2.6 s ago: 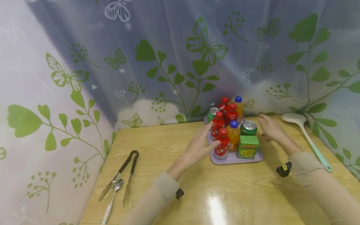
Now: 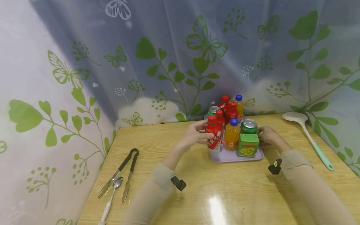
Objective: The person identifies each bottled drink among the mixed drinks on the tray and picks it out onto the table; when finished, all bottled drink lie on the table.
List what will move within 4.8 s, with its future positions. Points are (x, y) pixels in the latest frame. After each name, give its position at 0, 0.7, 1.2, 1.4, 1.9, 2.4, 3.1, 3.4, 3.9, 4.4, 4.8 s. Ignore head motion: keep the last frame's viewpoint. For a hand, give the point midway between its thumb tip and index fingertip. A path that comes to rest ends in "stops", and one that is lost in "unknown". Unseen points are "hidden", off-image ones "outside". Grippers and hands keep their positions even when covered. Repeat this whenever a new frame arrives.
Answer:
red drink bottle: (214, 134) (194, 125) (178, 118) (173, 117) (164, 114) (160, 117) stops
left hand: (211, 127) (191, 117) (176, 112) (171, 111) (164, 110) (161, 112) (160, 114) (159, 114) (157, 108) (191, 103) (210, 113)

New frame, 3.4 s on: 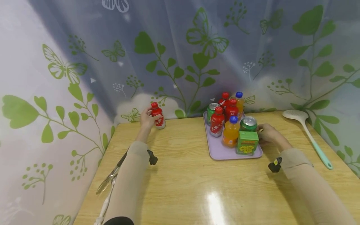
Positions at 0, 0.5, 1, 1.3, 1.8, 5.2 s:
red drink bottle: (217, 122) (217, 122) (217, 122) (217, 122) (217, 122) (176, 109)
left hand: (158, 111) (156, 104) (191, 100) (209, 111) (216, 117) (174, 106)

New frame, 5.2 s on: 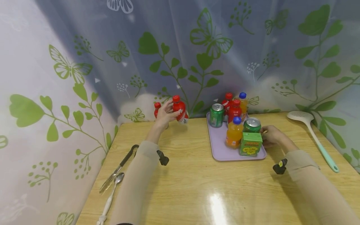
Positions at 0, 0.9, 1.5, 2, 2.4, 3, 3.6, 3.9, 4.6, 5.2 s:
orange soda bottle with blue cap: (235, 133) (235, 133) (235, 133) (235, 133) (235, 133) (235, 133) (234, 133) (235, 133) (230, 130) (222, 126)
left hand: (178, 106) (176, 109) (175, 109) (188, 95) (218, 109) (233, 125) (233, 125) (233, 126) (228, 121) (217, 116)

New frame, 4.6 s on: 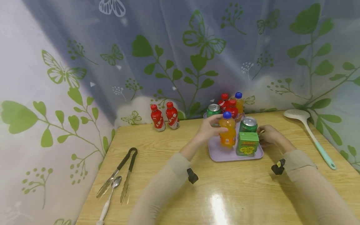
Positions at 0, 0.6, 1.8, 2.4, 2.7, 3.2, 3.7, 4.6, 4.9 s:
orange soda bottle with blue cap: (227, 130) (219, 126) (191, 115) (188, 112) (189, 112) (187, 114) stops
left hand: (224, 121) (213, 117) (186, 108) (185, 105) (187, 105) (187, 108) (186, 109) (185, 98) (202, 99)

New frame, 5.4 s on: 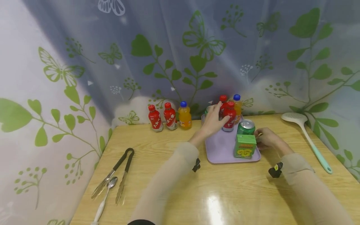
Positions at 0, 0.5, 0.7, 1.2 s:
left hand: (222, 109) (226, 111) (227, 111) (229, 114)

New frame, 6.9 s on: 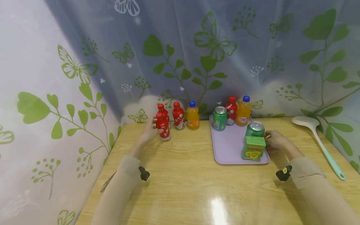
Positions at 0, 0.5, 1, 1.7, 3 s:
red drink bottle: (231, 109) (231, 109) (231, 109) (233, 108) (240, 107)
left hand: (162, 121) (188, 101) (224, 103) (230, 105) (238, 106)

